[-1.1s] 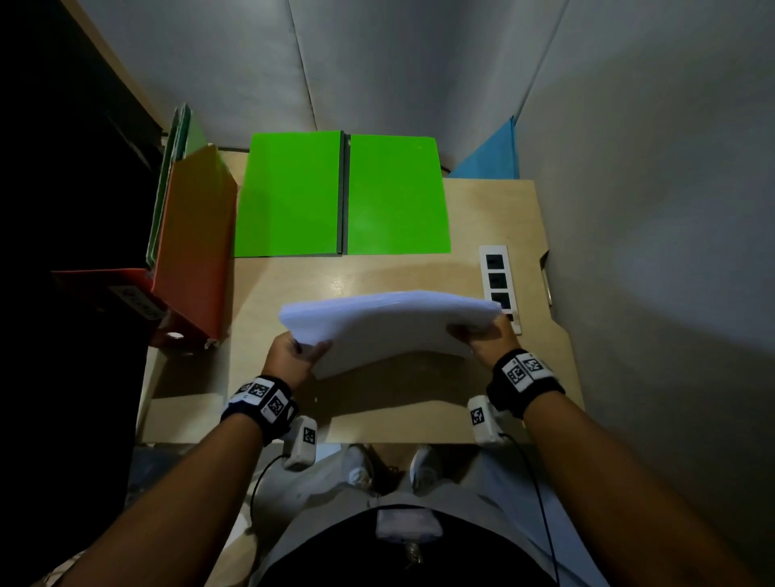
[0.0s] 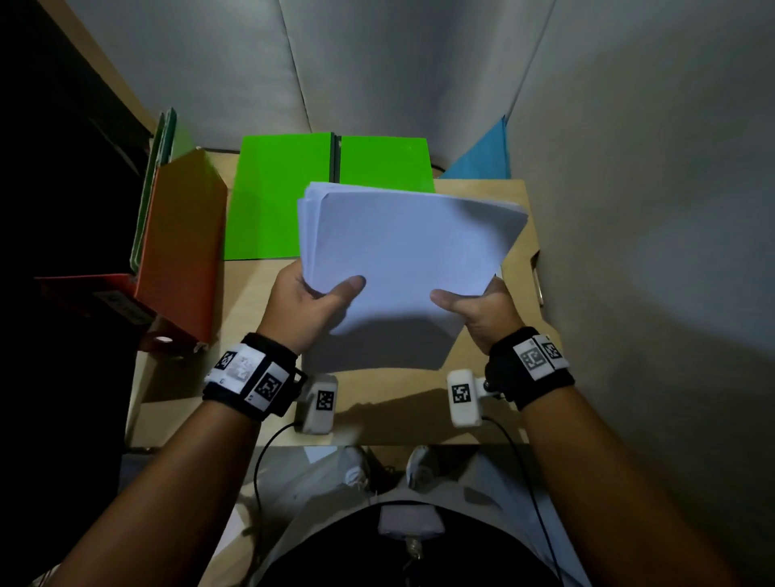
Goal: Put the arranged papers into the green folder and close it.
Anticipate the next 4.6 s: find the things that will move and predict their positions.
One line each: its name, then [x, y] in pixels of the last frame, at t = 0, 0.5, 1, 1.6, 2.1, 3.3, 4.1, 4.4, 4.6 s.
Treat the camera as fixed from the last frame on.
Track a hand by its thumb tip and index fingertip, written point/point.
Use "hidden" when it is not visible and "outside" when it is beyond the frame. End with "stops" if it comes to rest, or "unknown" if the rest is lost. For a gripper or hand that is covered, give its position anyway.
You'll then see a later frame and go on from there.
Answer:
stack of white papers: [400, 272] [401, 295] [401, 305] [390, 287] [386, 299] [376, 278] [399, 326] [404, 346] [400, 362]
left hand: [358, 281]/[352, 274] [361, 307]/[348, 289] [359, 307]/[346, 283] [355, 285]/[280, 210] [321, 299]/[316, 288] [310, 312]/[310, 296] [368, 325]/[357, 309] [370, 339]/[367, 327] [373, 342]/[368, 332]
right hand: [432, 298]/[439, 270] [428, 316]/[440, 295] [428, 323]/[441, 304] [442, 301]/[442, 286] [458, 318]/[480, 275] [494, 294]/[462, 280] [428, 304]/[417, 280] [437, 323]/[436, 327] [432, 364]/[433, 355]

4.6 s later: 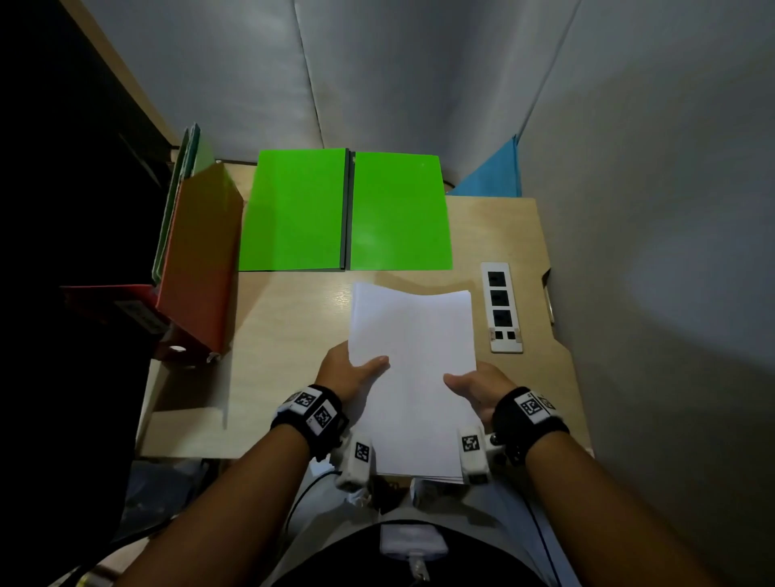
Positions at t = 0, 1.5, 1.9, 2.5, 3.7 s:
stack of white papers: [412, 378] [420, 349] [419, 349] [419, 352] hidden
green folder: [348, 211] [354, 337] [351, 341] [354, 345] [414, 347]
left hand: [385, 358]/[381, 347] [359, 445]/[358, 402] [347, 437]/[350, 393] [267, 376]/[226, 363] [383, 443]/[381, 372]
right hand: [443, 380]/[443, 371] [453, 348]/[467, 345] [461, 342]/[464, 337] [457, 375]/[484, 365] [461, 458]/[463, 385]

